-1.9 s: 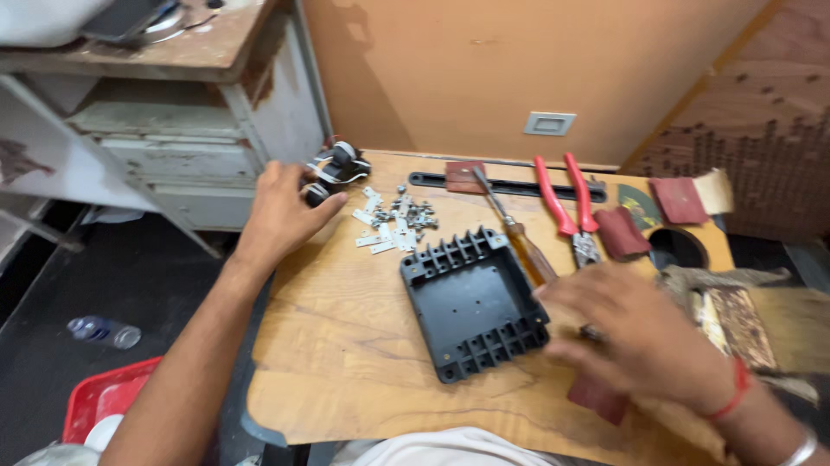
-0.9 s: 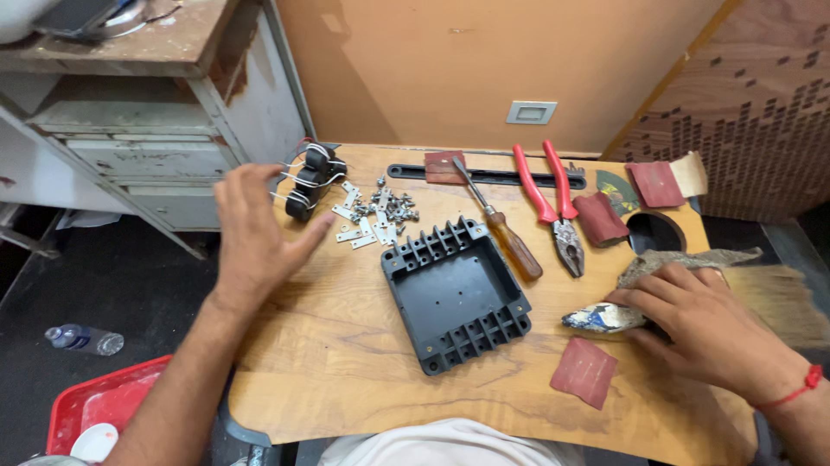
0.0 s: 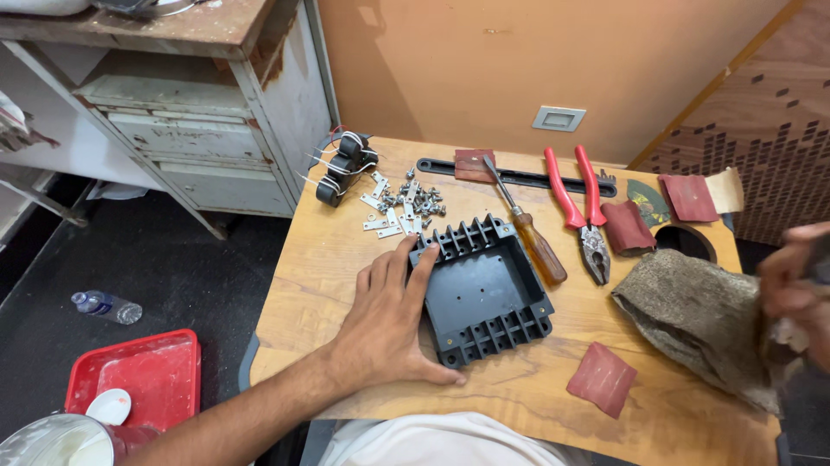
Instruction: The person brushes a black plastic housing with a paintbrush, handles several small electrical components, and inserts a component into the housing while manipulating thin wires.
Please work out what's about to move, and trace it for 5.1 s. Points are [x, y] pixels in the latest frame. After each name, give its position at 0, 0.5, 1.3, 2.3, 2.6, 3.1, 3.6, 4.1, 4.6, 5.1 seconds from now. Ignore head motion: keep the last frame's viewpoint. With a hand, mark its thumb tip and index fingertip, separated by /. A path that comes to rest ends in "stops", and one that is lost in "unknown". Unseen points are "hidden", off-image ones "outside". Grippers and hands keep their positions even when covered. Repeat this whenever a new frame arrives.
black plastic housing: [481, 291] [469, 296] [459, 148] [471, 148] [467, 160] [450, 150] [468, 154] [459, 154] [464, 167] [462, 168]
wide paintbrush: [798, 317] [738, 232] [568, 82] [564, 102] [611, 9] [596, 55] [563, 82] [551, 95] [541, 119] [630, 90]
gray-brown cloth rag: [700, 321] [633, 318] [653, 308] stops
left hand: [459, 382]/[429, 245] [444, 383]/[419, 254] [466, 242]/[447, 134] [468, 245]/[411, 103] [465, 244]/[411, 103] [458, 234]/[429, 109] [467, 233]/[486, 159] [466, 235]/[483, 163] [464, 241]/[468, 147] [471, 248]/[450, 136]
right hand: [749, 285]/[758, 248] [731, 235]/[753, 196] [542, 96]/[573, 46] [600, 101]/[649, 76] [663, 53]/[720, 39] [639, 30]/[698, 20] [587, 40]/[612, 56] [571, 75]/[594, 68] [553, 105]/[620, 68] [534, 108]/[572, 59]

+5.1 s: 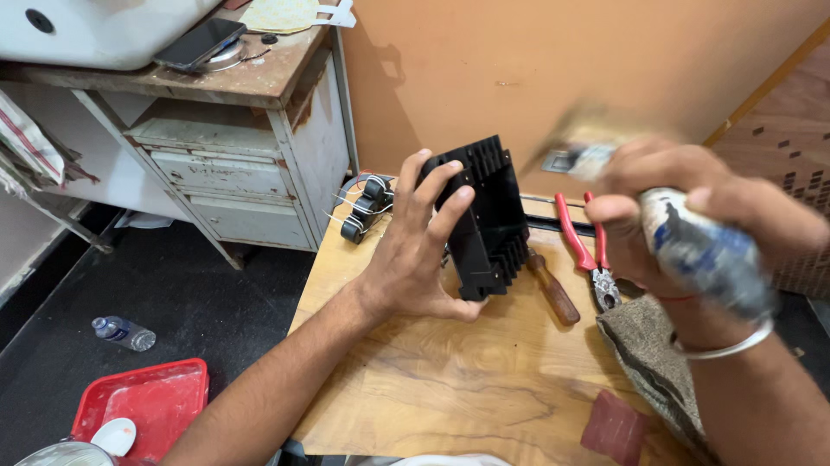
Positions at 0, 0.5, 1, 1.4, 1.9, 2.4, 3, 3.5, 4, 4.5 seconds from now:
black plastic housing: [480, 216] [482, 231] [426, 272] [465, 257] [438, 237] [456, 255] [450, 241] [456, 237] [453, 234] [457, 243]
wide paintbrush: [620, 181] [628, 162] [568, 246] [615, 236] [513, 274] [545, 237] [605, 197] [628, 204] [664, 185] [664, 190]
left hand: [486, 290]/[470, 192] [466, 314]/[427, 167] [386, 253]/[420, 138] [406, 325]/[462, 165] [388, 191]/[452, 187] [399, 187]/[479, 194] [424, 212]/[470, 224] [419, 212]/[473, 214] [387, 194]/[472, 188] [398, 192]/[469, 178]
right hand: [545, 170]/[578, 134] [662, 119]/[690, 77] [518, 278]/[504, 209] [545, 255]/[521, 198] [529, 245]/[519, 220] [537, 236]/[562, 217] [573, 202]/[636, 177] [568, 214]/[619, 178] [624, 210]/[681, 166] [623, 226]/[658, 174]

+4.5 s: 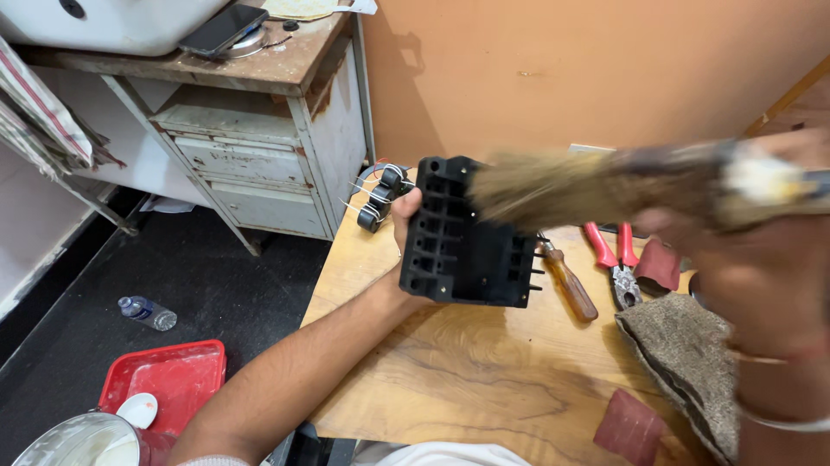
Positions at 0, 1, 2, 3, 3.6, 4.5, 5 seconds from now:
black plastic housing: [472, 236] [469, 222] [453, 216] [410, 195] [408, 190] [414, 179] [462, 204]
wide paintbrush: [687, 184] [551, 232] [666, 183] [591, 209] [672, 168] [694, 166] [728, 157]
left hand: [415, 183]/[486, 171] [453, 225]/[489, 141] [389, 168]/[475, 150] [324, 151]/[413, 117] [327, 180]/[410, 151] [377, 166]/[384, 138] [475, 217]/[428, 134]
right hand: [643, 220]/[681, 168] [523, 252]/[535, 219] [634, 215]/[668, 173] [602, 214]/[594, 173] [645, 184]/[654, 142] [653, 180]/[712, 148] [682, 192]/[709, 140]

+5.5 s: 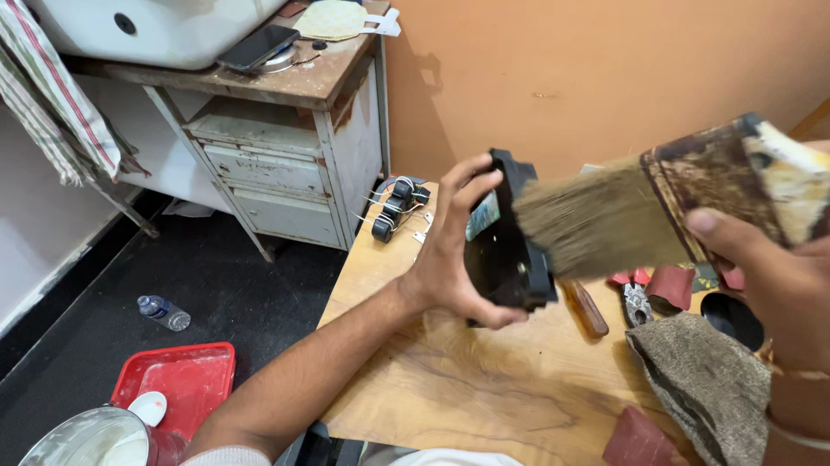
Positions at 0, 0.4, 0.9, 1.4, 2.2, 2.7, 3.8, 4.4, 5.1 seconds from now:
black plastic housing: [506, 241] [518, 257] [521, 281] [507, 239] [564, 258] [527, 213] [513, 217] [474, 174] [483, 181]
wide paintbrush: [720, 190] [681, 189] [722, 159] [618, 209] [667, 177] [729, 110] [623, 145] [606, 207] [639, 139]
left hand: [521, 314]/[493, 177] [510, 343]/[505, 211] [508, 363]/[514, 230] [558, 282]/[510, 151] [522, 219]/[535, 200] [469, 167]/[502, 173] [443, 159]/[471, 175] [435, 165]/[445, 161] [440, 164]/[454, 157]
right hand: [719, 210]/[728, 177] [708, 218]/[725, 184] [707, 179]/[740, 149] [642, 214]/[601, 181] [681, 166]/[642, 151] [699, 140]/[751, 99] [633, 164]/[658, 128] [593, 228]/[637, 195] [617, 170]/[691, 147]

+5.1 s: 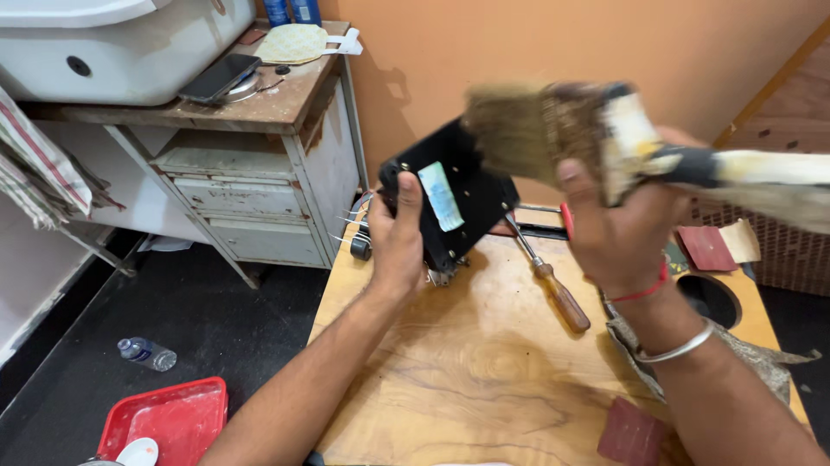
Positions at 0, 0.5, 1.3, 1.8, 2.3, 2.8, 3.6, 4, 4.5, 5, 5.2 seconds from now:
black plastic housing: [449, 192] [457, 197] [409, 168] [406, 153] [426, 167] [451, 197] [419, 176] [484, 194] [477, 338] [489, 333] [494, 331]
wide paintbrush: [590, 140] [616, 128] [614, 165] [522, 218] [513, 200] [518, 173] [609, 190] [788, 155] outside [772, 361] [767, 360]
left hand: [404, 180]/[420, 170] [421, 186]/[429, 180] [307, 181]/[376, 144] [310, 170]/[361, 140] [336, 173]/[397, 149] [369, 183]/[426, 165] [334, 171]/[396, 152] [481, 259]/[448, 208] [472, 405]/[473, 371] [501, 432]/[497, 375] [508, 429]/[508, 363]
right hand: [574, 171]/[639, 144] [586, 159]/[652, 119] [599, 177]/[649, 147] [521, 244]/[527, 199] [512, 228]/[530, 185] [520, 203]/[548, 162] [597, 210]/[639, 175] [773, 226]/[800, 204] outside [775, 327]/[770, 323] [755, 337]/[759, 317]

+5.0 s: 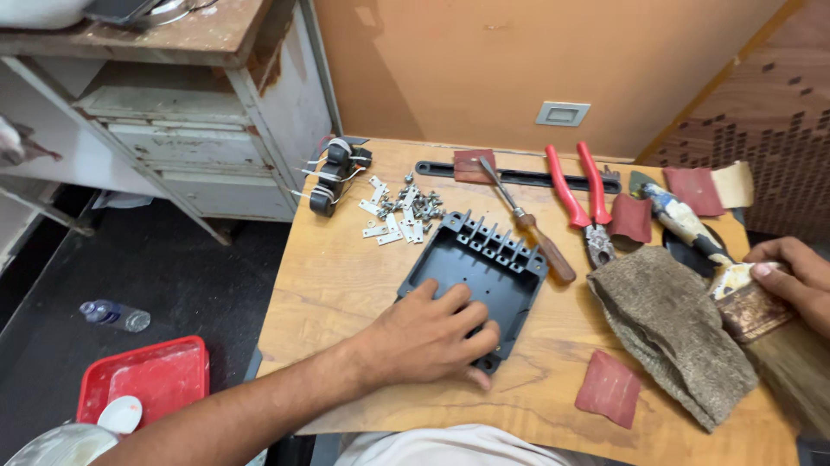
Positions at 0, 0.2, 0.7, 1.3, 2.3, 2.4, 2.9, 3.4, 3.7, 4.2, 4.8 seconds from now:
wide paintbrush: [750, 300] [746, 300] [695, 255] [695, 255] [749, 294] [747, 296] [797, 286] [812, 123] [627, 147] [649, 127] [625, 92]
black coil assembly with white wires: [332, 176] [332, 176] [336, 165] [311, 163] [471, 169] [468, 166] [465, 168] [478, 173] [457, 157] [464, 154] [439, 124]
left hand: [484, 389]/[481, 332] [492, 387]/[492, 320] [357, 190]/[318, 161] [323, 186]/[298, 157] [455, 204]/[461, 150] [450, 199]/[455, 144] [459, 202]/[444, 156] [464, 205]/[461, 157] [452, 185]/[439, 142] [464, 180]/[415, 85] [466, 148]/[396, 69]
right hand: [756, 267]/[751, 263] [737, 278]/[743, 259] [636, 252]/[647, 210] [626, 262]/[645, 237] [716, 303]/[775, 257] [710, 310]/[774, 256] [756, 301]/[810, 238] outside [582, 153]/[645, 95] [598, 147]/[681, 54] [521, 156]/[659, 32]

